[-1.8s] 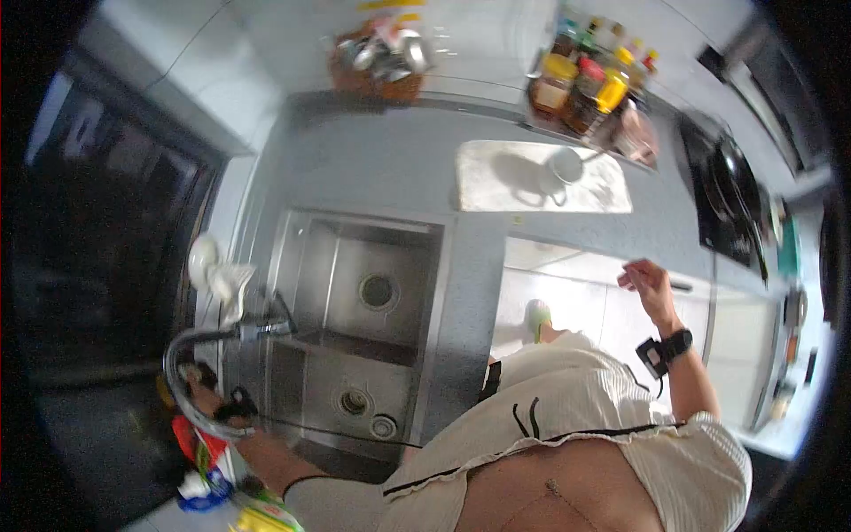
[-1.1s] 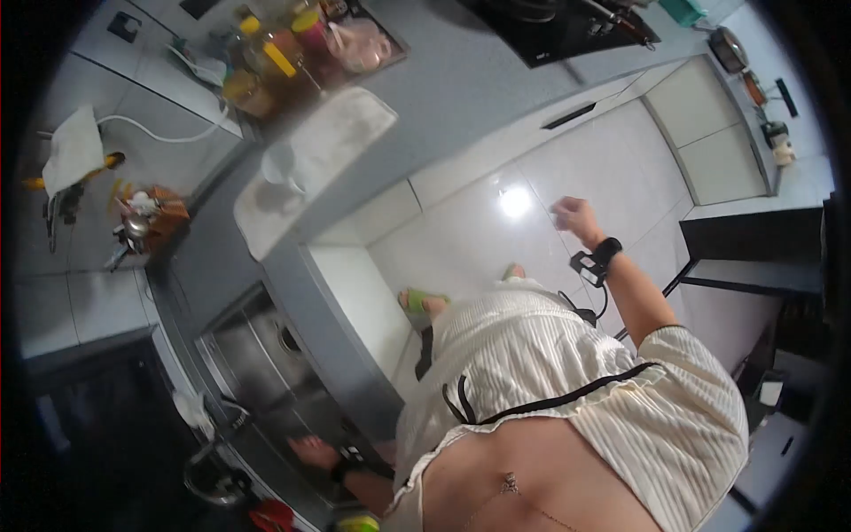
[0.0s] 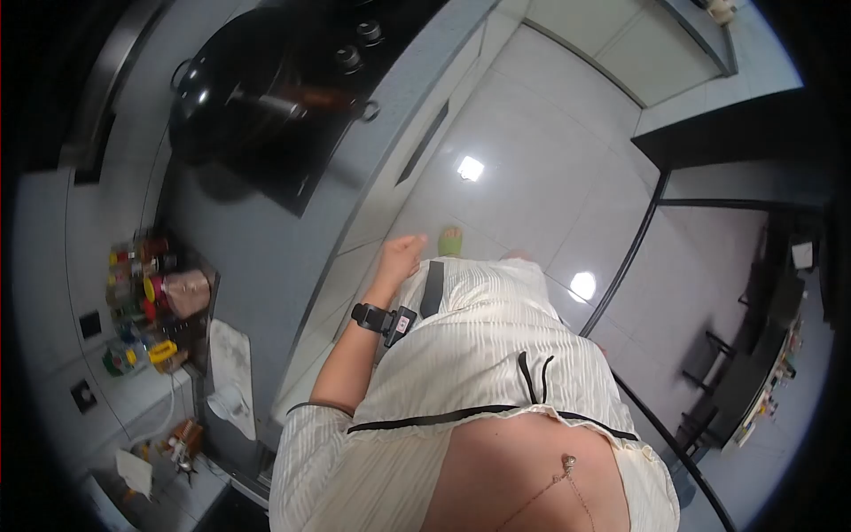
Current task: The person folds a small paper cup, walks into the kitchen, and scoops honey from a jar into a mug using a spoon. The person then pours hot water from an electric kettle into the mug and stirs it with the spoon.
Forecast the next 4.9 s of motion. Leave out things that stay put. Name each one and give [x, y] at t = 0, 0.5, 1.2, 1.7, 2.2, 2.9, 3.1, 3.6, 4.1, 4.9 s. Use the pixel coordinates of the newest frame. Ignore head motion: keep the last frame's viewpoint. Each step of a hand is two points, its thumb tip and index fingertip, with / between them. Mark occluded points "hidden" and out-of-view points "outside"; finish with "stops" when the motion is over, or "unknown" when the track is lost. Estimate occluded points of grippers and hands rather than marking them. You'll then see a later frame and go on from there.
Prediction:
left hand: [422, 234]/[413, 255] [500, 140]/[501, 140] [545, 32]/[544, 35] outside unknown
right hand: [584, 340]/[580, 342] [605, 268]/[602, 269] [657, 131]/[655, 133] [691, 128]/[687, 129] [703, 166]/[701, 165] [696, 159]/[692, 158] [694, 150]/[690, 149] [684, 147]/[681, 148] [691, 137]/[688, 137] [680, 116]/[675, 117]

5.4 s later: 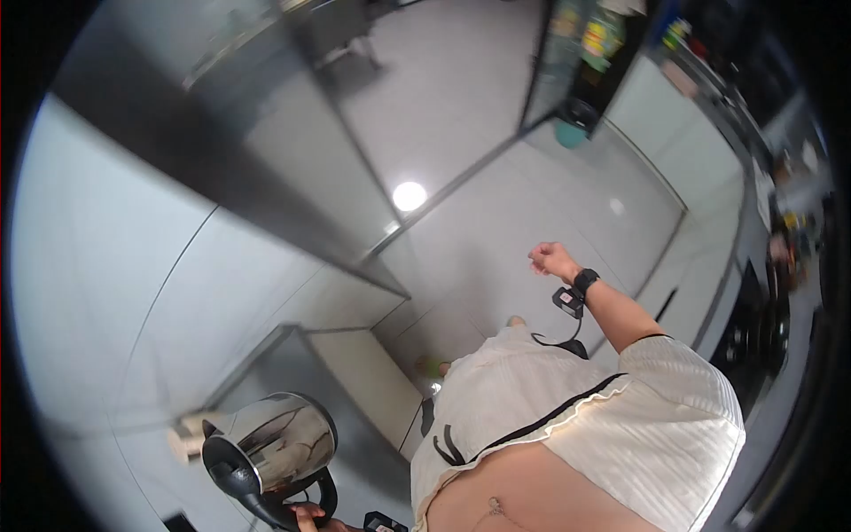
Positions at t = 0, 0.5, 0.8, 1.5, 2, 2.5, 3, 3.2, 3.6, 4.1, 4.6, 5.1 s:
steel electric kettle with black lid and handle: [270, 450] [291, 166] [451, 62] [665, 53] [713, 77] [740, 104] [753, 126] [755, 132] [758, 142] stops
left hand: [302, 508]/[299, 508] [252, 202]/[251, 200] [424, 60]/[419, 58] [653, 38]/[654, 38] [704, 61]/[704, 60] [729, 84]/[729, 84] [745, 107]/[745, 107] [748, 113]/[748, 113] [754, 123]/[754, 124] [758, 130]/[758, 131] stops
right hand: [530, 255]/[530, 259] [605, 253]/[601, 254] [649, 240]/[645, 239] [711, 228]/[708, 226] [741, 195]/[738, 194] [741, 195]/[738, 195] [750, 210]/[746, 211] [747, 208]/[743, 210] [747, 199]/[744, 201] [752, 199]/[749, 200] [767, 174]/[767, 180] [768, 172]/[768, 175]

